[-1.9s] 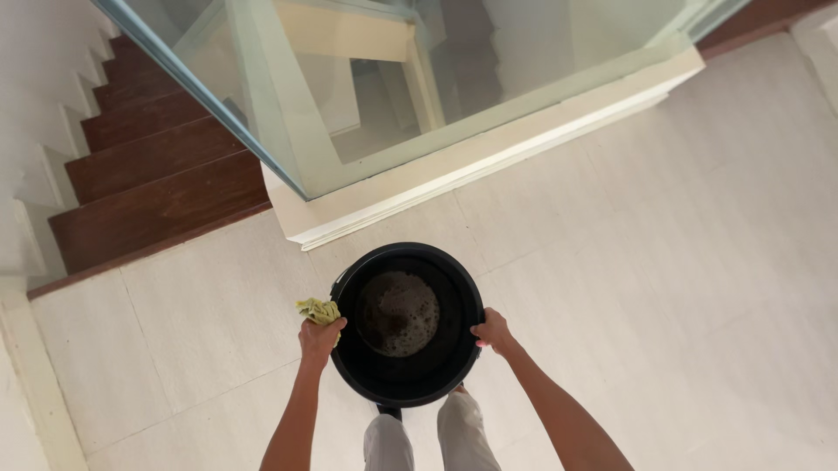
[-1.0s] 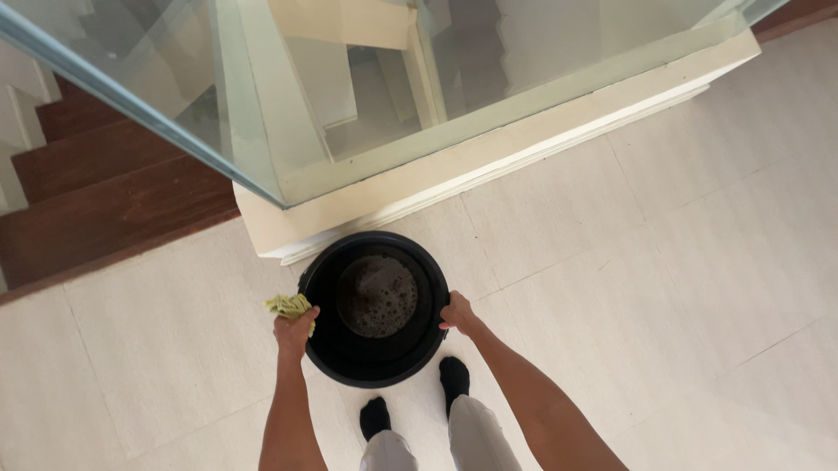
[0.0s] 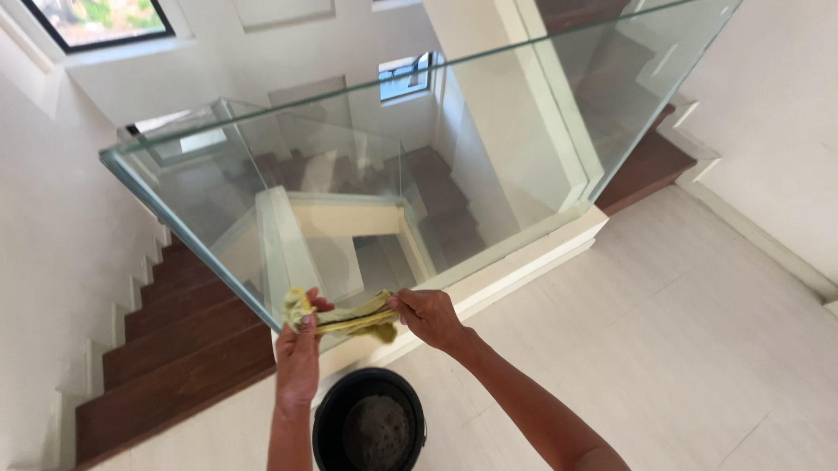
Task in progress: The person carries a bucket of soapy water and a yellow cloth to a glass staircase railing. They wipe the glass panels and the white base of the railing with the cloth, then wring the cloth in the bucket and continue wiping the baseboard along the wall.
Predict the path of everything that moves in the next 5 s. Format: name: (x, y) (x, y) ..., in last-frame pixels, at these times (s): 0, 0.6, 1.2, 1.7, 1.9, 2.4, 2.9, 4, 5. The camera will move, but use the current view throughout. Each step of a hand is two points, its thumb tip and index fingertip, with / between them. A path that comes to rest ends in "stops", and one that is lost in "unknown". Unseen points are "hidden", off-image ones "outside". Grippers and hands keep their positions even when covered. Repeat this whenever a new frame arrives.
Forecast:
yellow cloth: (343, 318) (356, 304) (288, 141) (264, 178) (244, 182) (297, 169) (492, 94) (660, 25) (612, 65)
left hand: (309, 318)/(315, 297) (291, 284)/(289, 274) (188, 75)/(123, 46) (231, 128)/(224, 153) (206, 152)/(202, 173) (239, 146)/(244, 171) (459, 75)/(454, 92) outside/(659, 4) (582, 111)/(609, 81)
right hand: (394, 301)/(396, 303) (417, 206)/(419, 221) (307, 58)/(306, 23) (245, 153)/(263, 132) (234, 164)/(255, 141) (277, 141)/(301, 122) (495, 66)/(505, 49) outside (601, 88)/(616, 63)

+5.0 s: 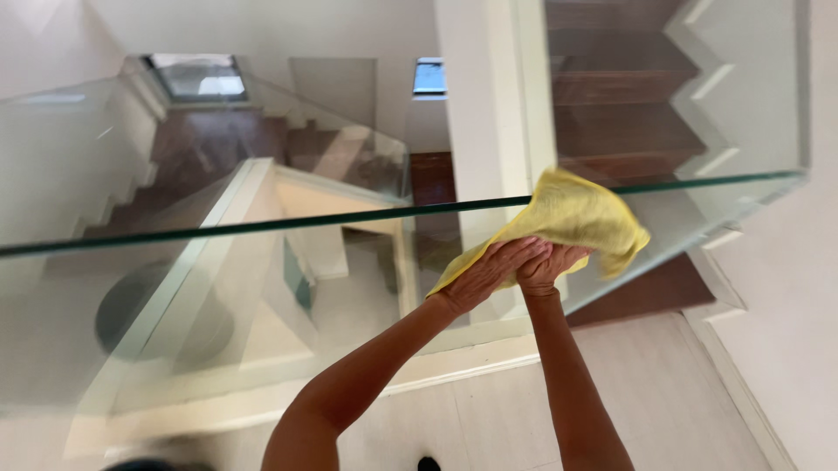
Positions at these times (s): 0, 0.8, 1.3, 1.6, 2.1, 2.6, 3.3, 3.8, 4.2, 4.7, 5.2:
yellow cloth: (563, 225) (222, 308) (583, 234) (556, 234) (276, 242) (15, 220) (121, 297) (55, 371) (71, 352) (53, 377) (23, 314)
left hand: (508, 267)/(543, 251) (266, 300)/(249, 287) (561, 239)/(565, 206) (548, 244)/(537, 203) (157, 265)/(196, 222) (9, 258)/outside (145, 299)/(121, 287) (89, 331)/(55, 334) (75, 324)/(35, 336) (49, 351)/(58, 341) (31, 320)/(15, 317)
right hand: (544, 245)/(573, 221) (262, 317)/(267, 282) (550, 232)/(583, 207) (524, 231)/(553, 205) (258, 263)/(264, 232) (27, 271)/(56, 255) (148, 316)/(129, 298) (91, 366)/(55, 368) (105, 352)/(77, 343) (87, 373)/(44, 375) (87, 325)/(50, 301)

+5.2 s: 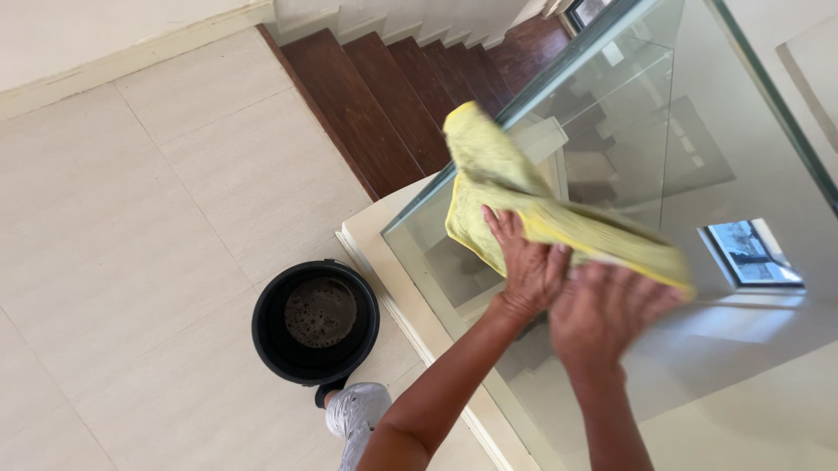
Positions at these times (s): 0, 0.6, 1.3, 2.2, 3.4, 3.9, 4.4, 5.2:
yellow cloth: (537, 209) hidden hidden hidden (595, 212) (427, 227) (670, 405) (453, 208)
right hand: (556, 273)/(581, 242) (564, 321)/(564, 301) (645, 339)/(636, 333) (647, 341)/(640, 329) (583, 232)/(603, 201) (428, 250)/(430, 238) (671, 416)/(688, 409) (452, 245)/(448, 216)

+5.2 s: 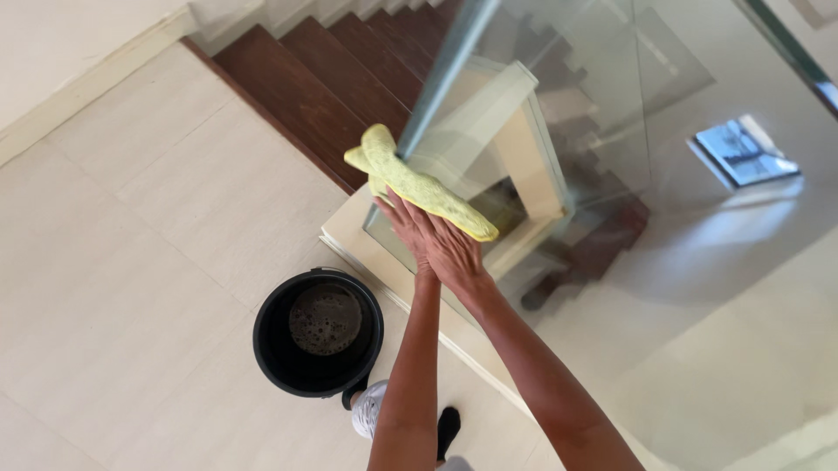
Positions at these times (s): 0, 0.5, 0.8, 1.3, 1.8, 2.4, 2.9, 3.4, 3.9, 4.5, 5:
yellow cloth: (416, 187) (735, 415) (826, 467) (472, 193) (756, 382) (759, 453) outside outside outside outside outside
left hand: (426, 191)/(387, 176) (665, 332)/(725, 351) (747, 360)/(819, 398) (524, 216)/(502, 165) (729, 387)/(770, 350) (721, 441)/(738, 424) outside outside outside outside outside
right hand: (425, 226)/(413, 197) (725, 417)/(818, 436) (745, 437)/(785, 438) (475, 249)/(505, 228) (797, 420)/outside outside/(819, 468) outside outside outside outside outside

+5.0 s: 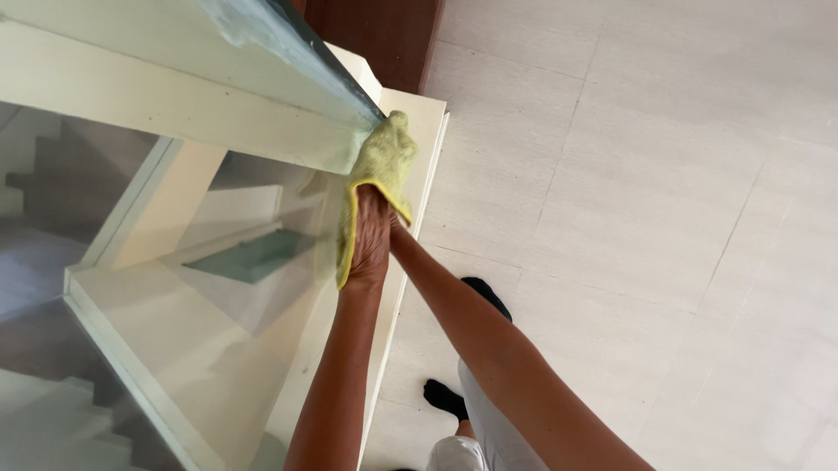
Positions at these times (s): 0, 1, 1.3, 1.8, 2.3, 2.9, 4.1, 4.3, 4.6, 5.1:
yellow cloth: (380, 170) (367, 292) (393, 170) (362, 296) (325, 211) (254, 343) outside outside outside outside
left hand: (316, 208)/(325, 169) (362, 333)/(367, 298) (374, 207)/(387, 168) (345, 337)/(350, 302) (324, 358)/(304, 329) (286, 449)/(244, 457) outside outside outside outside
right hand: (345, 154)/(351, 124) (339, 284)/(354, 266) (377, 151)/(382, 134) (338, 301)/(331, 284) (251, 294)/(247, 260) (208, 377)/(185, 352) outside outside outside outside

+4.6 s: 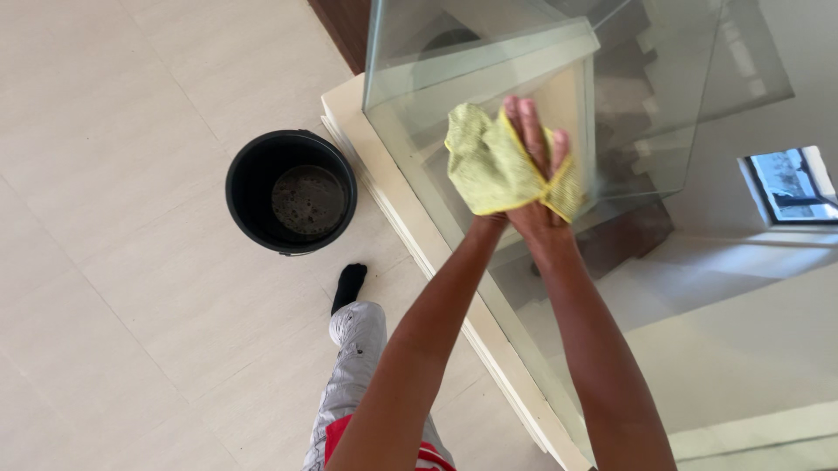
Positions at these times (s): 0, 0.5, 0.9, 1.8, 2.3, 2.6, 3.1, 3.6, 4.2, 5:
yellow cloth: (508, 164) (516, 255) (699, 358) (433, 144) (404, 98) (448, 4) (423, 92) (601, 189) (557, 299) (429, 221)
left hand: (562, 159)/(535, 108) (580, 269)/(577, 234) (719, 385)/(733, 350) (491, 132)/(478, 105) (449, 78)/(449, 77) (490, 57)/(516, 25) (484, 86)/(471, 60) (668, 231)/(676, 189) (578, 280)/(586, 250) (407, 208)/(408, 193)
right hand: (482, 156)/(511, 107) (541, 275)/(529, 252) (751, 409)/(786, 425) (456, 162)/(444, 147) (420, 123)/(421, 113) (499, 68)/(490, 53) (465, 145)/(449, 128) (657, 335)/(620, 315) (616, 386)/(618, 371) (486, 279)/(478, 265)

